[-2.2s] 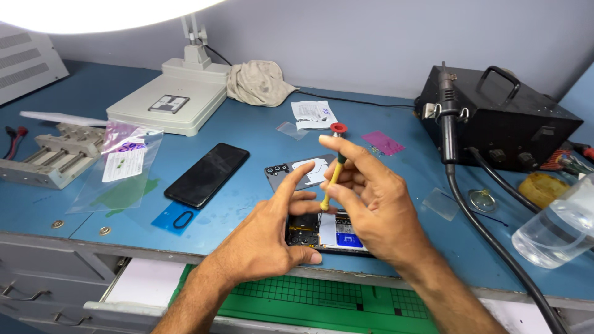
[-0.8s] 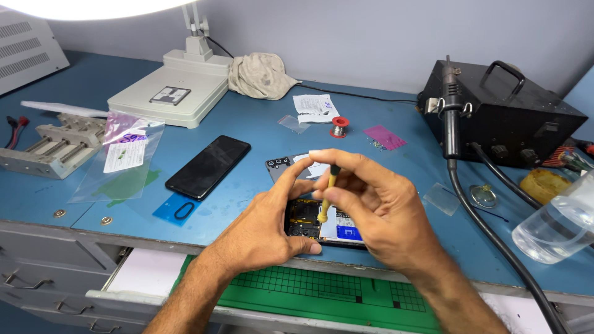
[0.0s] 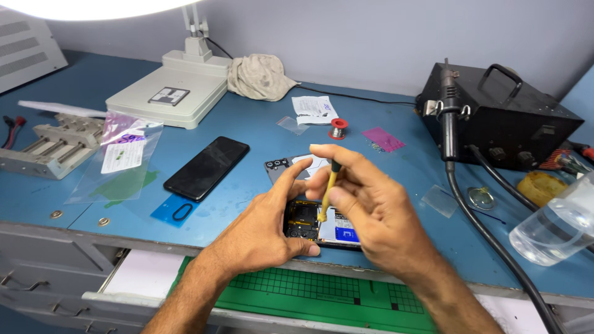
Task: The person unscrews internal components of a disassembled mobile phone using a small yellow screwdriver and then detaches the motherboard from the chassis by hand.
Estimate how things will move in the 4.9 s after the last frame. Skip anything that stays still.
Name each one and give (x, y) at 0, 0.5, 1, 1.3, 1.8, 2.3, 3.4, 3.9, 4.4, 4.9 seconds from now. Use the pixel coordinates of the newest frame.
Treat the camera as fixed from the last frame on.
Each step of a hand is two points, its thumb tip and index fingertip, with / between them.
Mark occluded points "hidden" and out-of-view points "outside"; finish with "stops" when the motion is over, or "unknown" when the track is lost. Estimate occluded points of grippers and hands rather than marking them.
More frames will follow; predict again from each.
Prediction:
small yellow screwdriver with green cap: (329, 192) (327, 190) (334, 181) (323, 155) (307, 159) (302, 163) stops
left hand: (319, 255)/(308, 156) (318, 256)/(306, 156) (301, 256)/(295, 156) (306, 240)/(284, 150) (306, 229)/(280, 149) (307, 237)/(281, 150) (303, 253)/(276, 146) (300, 251)/(274, 146) stops
right hand: (328, 195)/(314, 154) (325, 199)/(317, 152) (336, 183)/(329, 132) (324, 153)/(327, 108) (308, 162)/(301, 119) (296, 164)/(290, 127) (296, 168)/(289, 124) (292, 167)/(283, 127) (296, 167)/(285, 126) (291, 164)/(287, 124)

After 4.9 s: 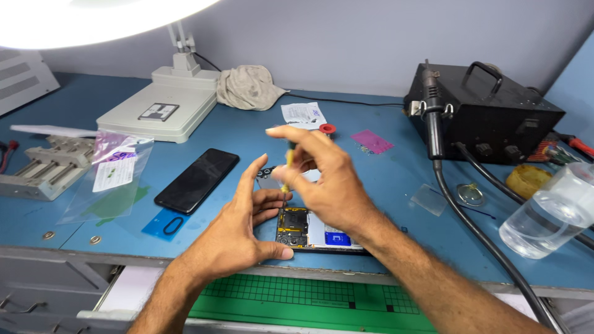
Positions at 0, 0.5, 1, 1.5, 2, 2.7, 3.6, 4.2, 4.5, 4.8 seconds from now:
small yellow screwdriver with green cap: (288, 171) (297, 170) (286, 175) (279, 177) (283, 178) (285, 177) (290, 173) (281, 192) (281, 192) (277, 196)
left hand: (292, 256)/(264, 154) (291, 256)/(266, 155) (287, 257)/(265, 158) (280, 262)/(271, 206) (281, 264)/(280, 203) (283, 262)/(277, 205) (278, 262)/(278, 203) stops
right hand: (280, 173)/(273, 134) (300, 174)/(290, 128) (276, 182)/(271, 142) (279, 181)/(259, 143) (281, 178)/(263, 141) (278, 178)/(265, 136) (293, 179)/(286, 121) (278, 202)/(265, 152) (277, 200)/(261, 157) (271, 201)/(250, 163)

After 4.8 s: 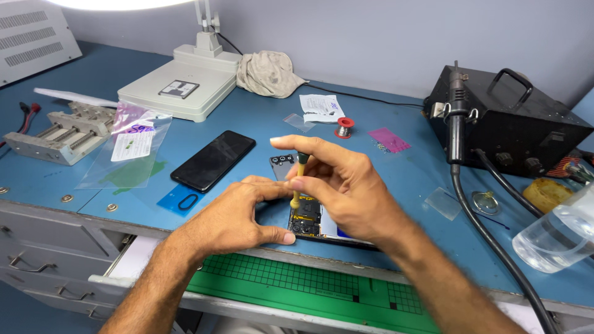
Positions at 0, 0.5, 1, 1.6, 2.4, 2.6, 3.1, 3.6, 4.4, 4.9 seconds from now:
right hand: (293, 184)/(276, 144) (298, 179)/(283, 140) (301, 179)/(287, 138) (298, 182)/(282, 136) (295, 181)/(290, 139) (298, 178)/(289, 136) (314, 185)/(305, 132) (308, 188)/(296, 136) (293, 186)/(282, 146) (287, 191)/(274, 153)

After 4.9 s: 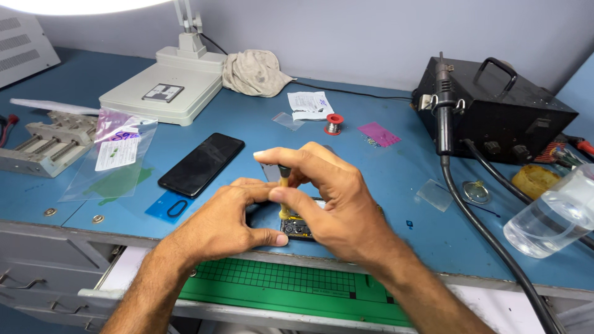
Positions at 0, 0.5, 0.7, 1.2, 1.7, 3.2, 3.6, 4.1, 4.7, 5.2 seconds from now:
small yellow screwdriver with green cap: (284, 192) (294, 185) (291, 183) (294, 178) (371, 147) (396, 182) stops
opened smartphone with exposed battery: (331, 222) (331, 221) (329, 221) (332, 219) (334, 220) (344, 181) (343, 150) (300, 146) (242, 155) (238, 155)
grey phone back cover: (275, 172) (275, 172) (275, 172) (275, 172) (275, 172) (281, 138) stops
left hand: (284, 247)/(286, 202) (283, 245)/(286, 192) (281, 246)/(284, 190) (282, 246)/(287, 192) (285, 247)/(286, 183) (272, 167)/(264, 159) (265, 148)/(262, 137) (304, 123)/(324, 144) (214, 126)/(247, 138) (207, 128)/(248, 136)
right hand: (276, 195)/(259, 157) (285, 185)/(272, 147) (283, 188)/(273, 152) (285, 191)/(281, 141) (374, 146)/(378, 121) (344, 173)/(334, 168) (353, 139)/(345, 137) (308, 163)/(316, 136) (306, 198)/(358, 176) (347, 162)/(339, 167)

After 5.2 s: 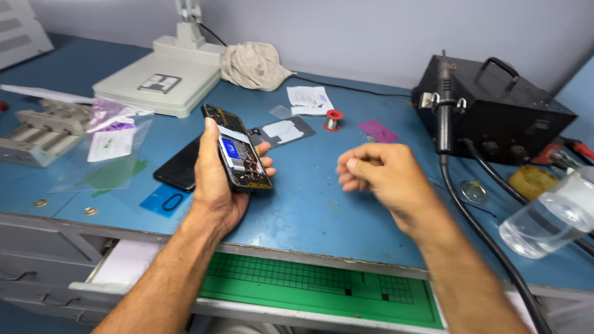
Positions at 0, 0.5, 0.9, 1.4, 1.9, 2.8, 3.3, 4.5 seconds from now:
opened smartphone with exposed battery: (237, 149) (236, 150) (229, 147) (233, 146) (235, 146) (237, 147) (253, 147) (275, 155)
left hand: (205, 122)/(246, 130) (203, 122)/(245, 133) (195, 122)/(238, 130) (200, 118)/(243, 128) (206, 119)/(248, 130) (208, 119)/(250, 130) (215, 121)/(267, 125) (235, 133)/(290, 127)
right hand: (347, 158)/(338, 163) (328, 151)/(313, 152) (269, 212)/(265, 178) (355, 197)/(403, 180) (288, 160)/(335, 142) (293, 193)/(347, 170) (315, 160)/(316, 153) (290, 196)/(297, 185)

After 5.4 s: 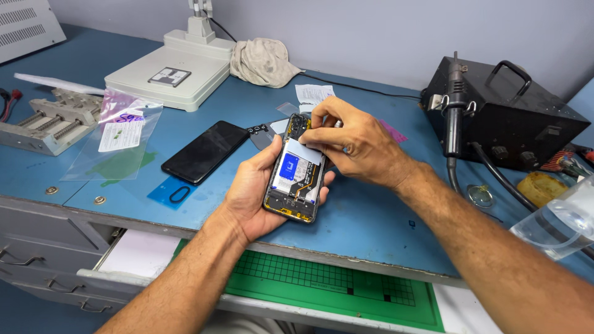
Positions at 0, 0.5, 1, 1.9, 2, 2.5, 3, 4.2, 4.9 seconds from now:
opened smartphone with exposed battery: (297, 169) (301, 174) (302, 180) (306, 182) (305, 180) (295, 150) (293, 159) (306, 161) (299, 158)
left hand: (275, 133)/(319, 145) (279, 137)/(327, 150) (285, 141)/(329, 156) (291, 141)/(334, 158) (288, 139)/(333, 152) (294, 135)/(302, 147) (314, 138)/(305, 155) (307, 140)/(307, 132) (324, 161)/(291, 117)
right hand: (313, 151)/(302, 140) (329, 151)/(305, 144) (317, 152)/(306, 148) (321, 139)/(322, 145) (331, 124)/(328, 131) (300, 188)/(304, 162) (325, 193)/(307, 165) (328, 145)/(337, 161) (333, 104)/(327, 104)

